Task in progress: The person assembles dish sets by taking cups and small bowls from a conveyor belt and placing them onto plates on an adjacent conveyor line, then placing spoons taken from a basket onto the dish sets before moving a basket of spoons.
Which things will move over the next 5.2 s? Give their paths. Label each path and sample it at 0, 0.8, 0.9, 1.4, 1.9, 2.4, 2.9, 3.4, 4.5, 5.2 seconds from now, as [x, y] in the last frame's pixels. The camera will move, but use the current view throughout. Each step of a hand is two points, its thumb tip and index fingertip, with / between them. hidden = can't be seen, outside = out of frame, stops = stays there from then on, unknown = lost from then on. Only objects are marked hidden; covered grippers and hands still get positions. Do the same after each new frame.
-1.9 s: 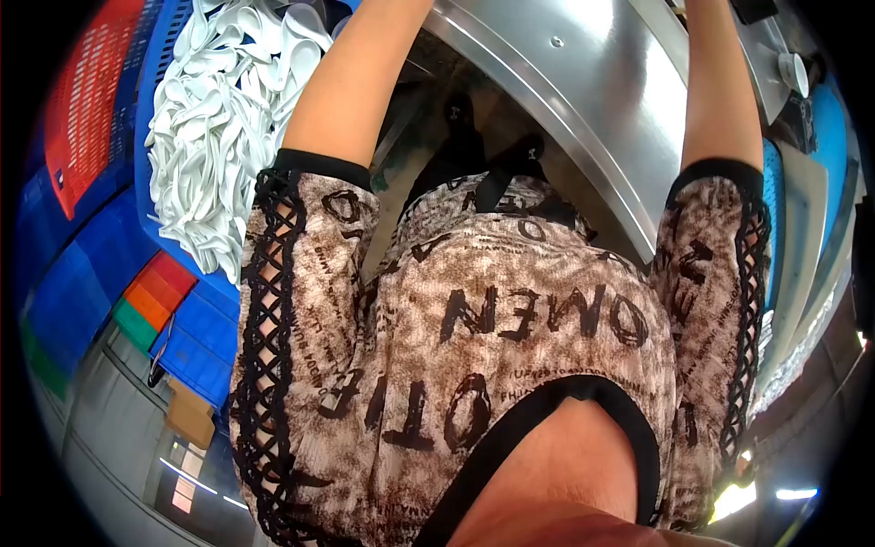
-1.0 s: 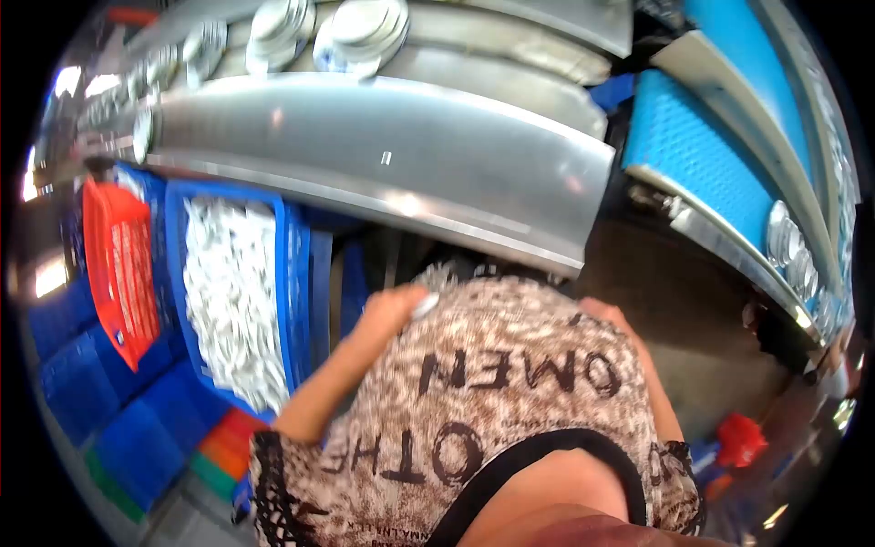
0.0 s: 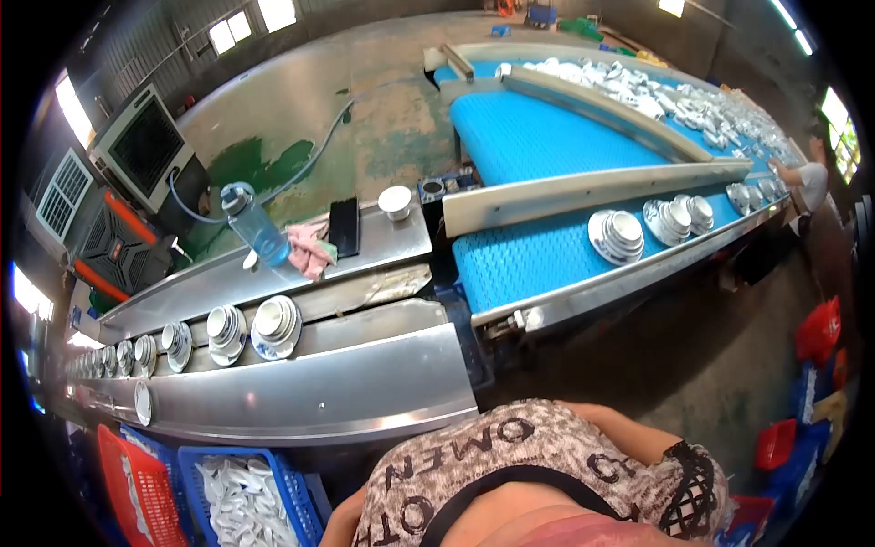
stacked dish set with plate, bowls and cup: [615, 235] [615, 235] [615, 235] [615, 235] [615, 235] [514, 268] [387, 298] [355, 281] stops
stacked dish set with plate, bowls and cup: [667, 222] [667, 222] [667, 222] [667, 222] [667, 222] [667, 222] [667, 222] [667, 222] [579, 235] [526, 239]
white ceramic spoon: hidden [366, 495] [385, 476] [418, 456] [427, 431] [312, 403] [310, 397] hidden hidden hidden
left hand: [385, 478]/[387, 477] [391, 498]/[397, 498] [404, 481]/[406, 481] [440, 460]/[429, 464] [443, 429]/[439, 428] [319, 400]/[310, 395] [321, 398]/[306, 381] [351, 360]/[345, 349] [279, 538]/[249, 537] [252, 519]/[230, 529]
right hand: [545, 426]/[541, 427] [542, 430]/[539, 432] [522, 419]/[521, 422] [510, 415]/[519, 422] [532, 369]/[523, 364] [528, 262]/[521, 249] [407, 273]/[403, 263] [542, 259]/[531, 247] [558, 231]/[550, 224] [505, 233]/[495, 227]

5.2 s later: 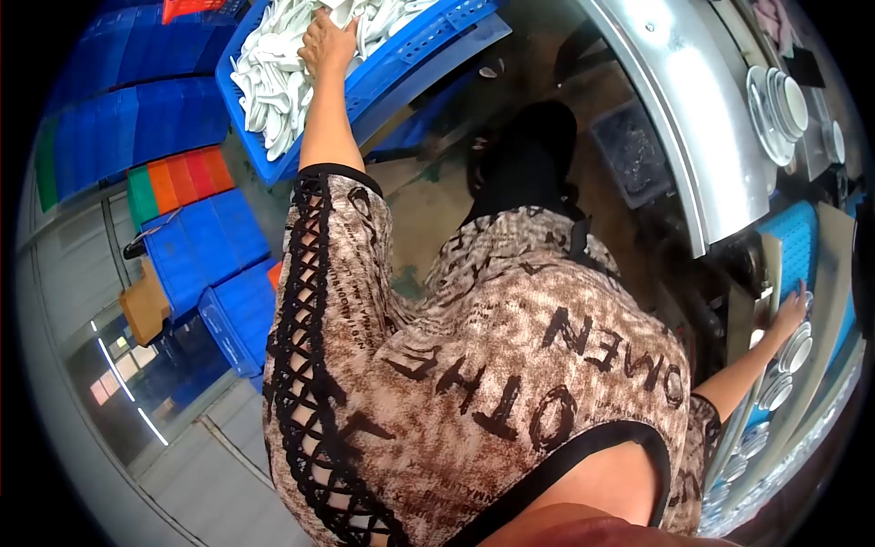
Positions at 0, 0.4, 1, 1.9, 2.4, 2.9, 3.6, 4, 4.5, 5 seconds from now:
stacked dish set with plate, bowls and cup: [796, 345] [801, 341] [815, 354] [797, 347] [826, 312] [826, 312] [806, 257] [834, 205] [750, 98] [750, 98]
stacked dish set with plate, bowls and cup: [775, 391] [775, 391] [775, 391] [775, 391] [775, 391] [775, 391] [775, 391] [775, 391] [775, 391] [820, 257]
left hand: [358, 21]/[320, 11] [344, 24]/[313, 21] [323, 23]/[305, 17] [346, 12]/[312, 6] [367, 9]/outside [355, 13]/outside outside outside outside outside
right hand: [794, 294]/[800, 282] [793, 289]/[799, 275] [798, 296]/[801, 283] [790, 308]/[798, 298] [706, 229]/[706, 223] [692, 189]/[692, 183] [814, 279]/[824, 261] [834, 230]/[842, 224] [832, 224]/[841, 209] [842, 253]/[852, 243]

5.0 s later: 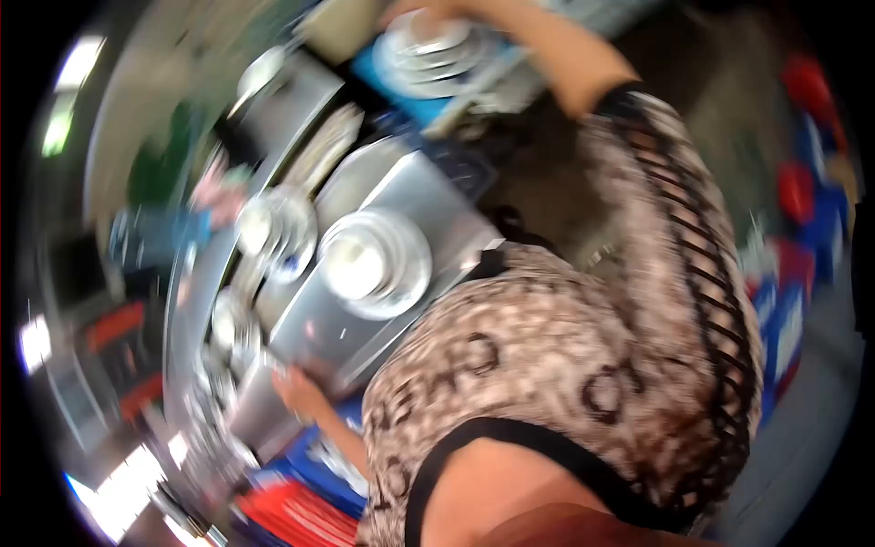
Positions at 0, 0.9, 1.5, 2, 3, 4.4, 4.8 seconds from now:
stacked dish set with plate, bowls and cup: [431, 52] [189, 346] stops
stacked dish set with plate, bowls and cup: [559, 1] [559, 1] [463, 60] [349, 141] [230, 304] stops
stacked dish set with plate, bowls and cup: outside outside outside outside [502, 63] [367, 167] [367, 167]
stacked dish set with plate, bowls and cup: hidden outside outside outside outside outside [529, 45]
bunch of white ceramic spoons: [271, 364] [281, 362] [278, 343] [276, 327] [266, 359] [284, 339] [298, 264]
left hand: [290, 370]/[276, 373] [314, 358]/[301, 346] [311, 330]/[283, 331] [262, 307]/[268, 314] [241, 330]/[254, 335] [235, 328]/[253, 319] [249, 268]/[270, 261]
right hand: [404, 31]/[380, 18] [467, 13]/outside [472, 33]/[443, 15] [360, 98]/[344, 92] [491, 41]/[480, 28] outside [545, 28]/[534, 20]

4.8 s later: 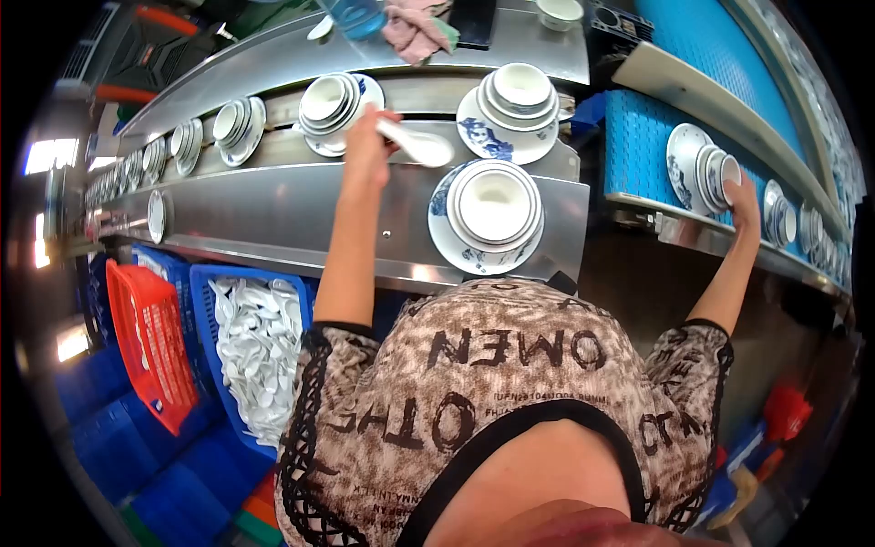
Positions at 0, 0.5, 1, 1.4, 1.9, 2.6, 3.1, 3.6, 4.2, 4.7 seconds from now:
stacked dish set with plate, bowls and cup: [487, 216] [487, 216] [487, 216] [487, 216] [487, 216] [487, 216] [487, 216] [506, 204] [606, 129] [429, 85]
stacked dish set with plate, bowls and cup: [701, 171] [594, 131] [540, 119] [516, 113] stops
stacked dish set with plate, bowls and cup: [778, 215] [778, 215] [778, 215] [778, 215] [724, 180] [544, 111] [337, 75] stops
bunch of white ceramic spoons: hidden hidden hidden hidden [270, 280] [321, 176] [364, 131] [330, 151] [393, 137] [371, 155]
left hand: [371, 106]/[394, 118] [281, 244]/[268, 237] [305, 274]/[275, 268] [299, 272]/[273, 271] [263, 276]/[254, 278] [307, 152]/[308, 149] [364, 106]/[360, 105] [318, 127]/[320, 123] [377, 114]/[378, 112] [355, 123]/[355, 120]
right hand: [724, 180]/[723, 165] [630, 121]/[626, 102] [560, 92]/[562, 85] [711, 135]/[717, 127] [740, 184]/[739, 180] [583, 89]/[581, 79] [532, 144]/[527, 122] [550, 194]/[533, 151] [640, 132]/[636, 102] [687, 119]/[694, 106]

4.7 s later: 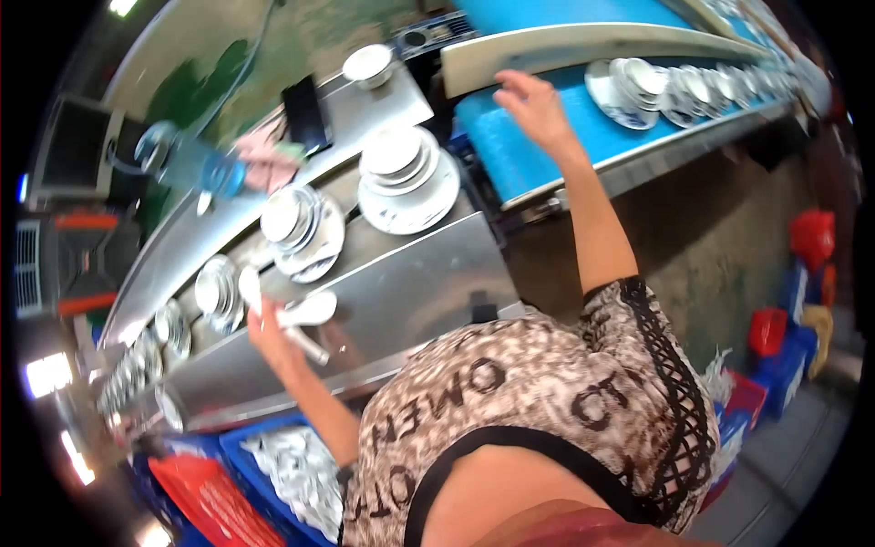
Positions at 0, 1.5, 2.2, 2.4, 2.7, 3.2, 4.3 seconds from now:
stacked dish set with plate, bowls and cup: [625, 92] [406, 188] [388, 217] stops
stacked dish set with plate, bowls and cup: [682, 94] [682, 94] [596, 122] [547, 136] [492, 153] [420, 174] [364, 168]
stacked dish set with plate, bowls and cup: hidden hidden [655, 111] [655, 111] [655, 111] [655, 111] [622, 124]
bunch of white ceramic spoons: [294, 315] [362, 279] [348, 334] [352, 313] [356, 267] [306, 286] [438, 226]
left hand: [266, 299]/[267, 295] [380, 281]/[346, 252] [353, 320]/[333, 305] [349, 301]/[339, 290] [346, 256]/[342, 250] [311, 271]/[315, 274] [443, 230]/[450, 210]
right hand: [504, 97]/[505, 77] [460, 136]/[456, 122] [614, 103]/[604, 86] [575, 124]/[558, 102] [520, 137]/[503, 113] [457, 153]/[454, 128] [630, 104]/[621, 86]

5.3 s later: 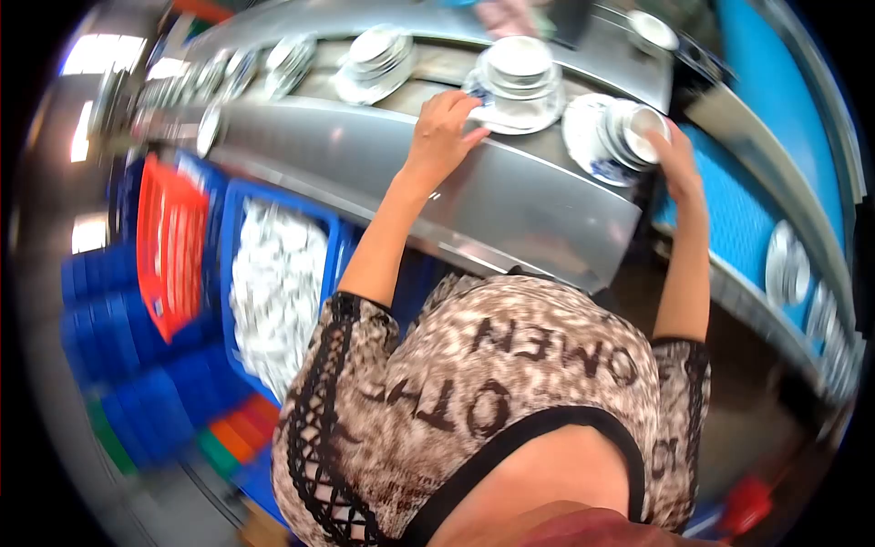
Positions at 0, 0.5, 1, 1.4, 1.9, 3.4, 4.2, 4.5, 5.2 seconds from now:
stacked dish set with plate, bowls and cup: [615, 137] [441, 39] stops
stacked dish set with plate, bowls and cup: [787, 265] [787, 265] [769, 250] [730, 187] [660, 129] [629, 94] [629, 94] [629, 94] hidden
stacked dish set with plate, bowls and cup: hidden hidden hidden [816, 286] [816, 286] [665, 161] [627, 143] stops
stacked dish set with plate, bowls and cup: hidden hidden hidden hidden hidden [827, 319] [815, 320] [801, 290] [732, 208]
bunch of white ceramic spoons: hidden hidden hidden [284, 222] [360, 129] [489, 105] [454, 149] [494, 136] [535, 131]
left hand: [478, 129]/[473, 105] [318, 236]/[301, 233] [303, 216]/[281, 213] [290, 219]/[285, 224] [365, 135]/[359, 131] [518, 101]/[510, 101] [443, 111]/[477, 118] [501, 131]/[501, 131] [541, 147]/[533, 118]
right hand: [654, 132]/[652, 121] [796, 252]/[805, 261] [787, 270]/[791, 258] [752, 220]/[757, 193] [684, 130]/[684, 117] [705, 169]/[707, 139] [799, 292]/[803, 300] [773, 271]/[782, 270] [761, 216]/[761, 199]

